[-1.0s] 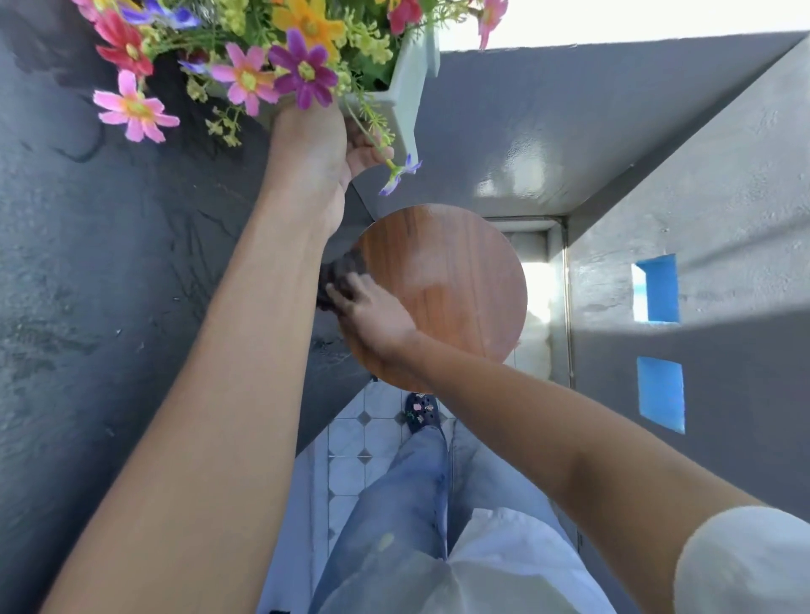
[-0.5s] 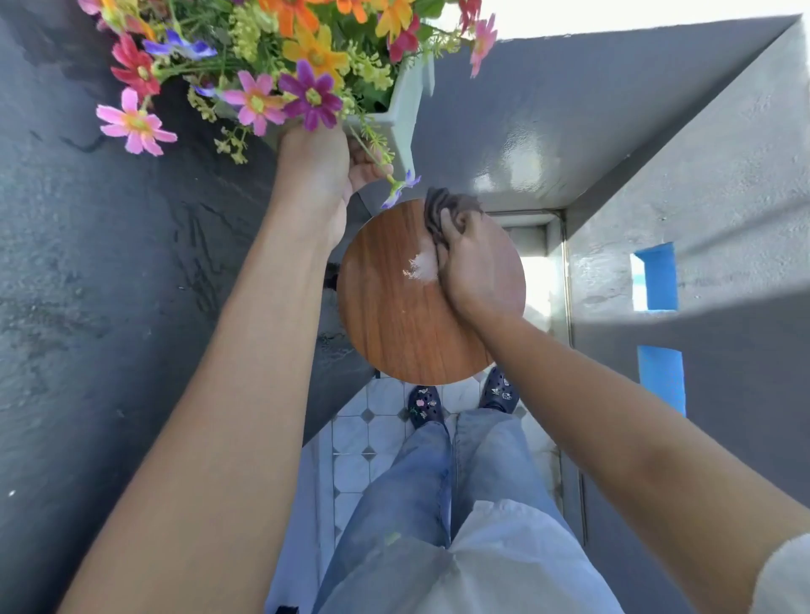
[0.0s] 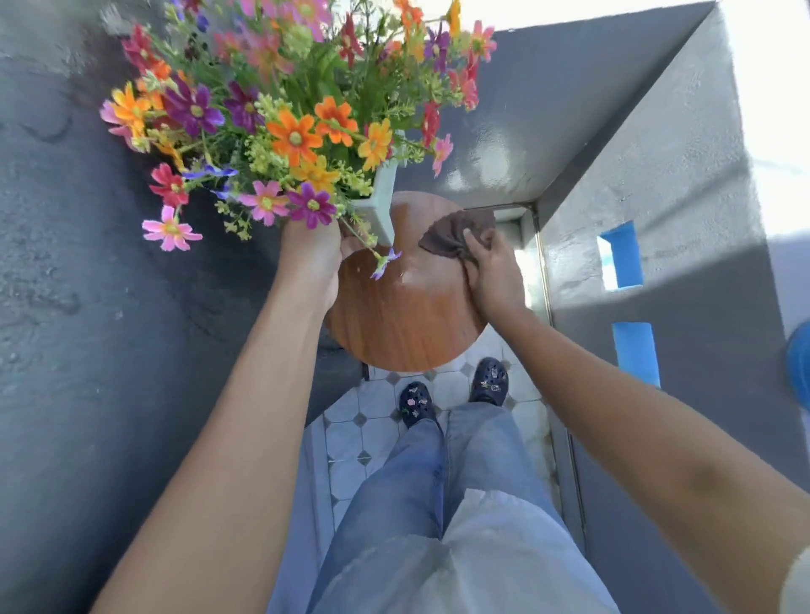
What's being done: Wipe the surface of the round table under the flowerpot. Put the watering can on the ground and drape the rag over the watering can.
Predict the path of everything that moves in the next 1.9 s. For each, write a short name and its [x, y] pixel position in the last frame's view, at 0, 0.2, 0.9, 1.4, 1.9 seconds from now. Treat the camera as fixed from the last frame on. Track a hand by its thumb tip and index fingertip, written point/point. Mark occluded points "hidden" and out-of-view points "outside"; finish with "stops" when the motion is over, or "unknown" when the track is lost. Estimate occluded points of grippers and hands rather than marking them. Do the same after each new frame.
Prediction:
white flowerpot with colorful flowers: [308, 139] [328, 172] [387, 242] [425, 287] [425, 287]
dark brown rag: [454, 234] [434, 300] [537, 364] [679, 379] outside
left hand: [321, 214]/[340, 196] [341, 261]/[362, 242] unknown
right hand: [467, 251]/[471, 234] [441, 338]/[435, 311] [552, 369]/[538, 357] [713, 379]/[680, 372] outside

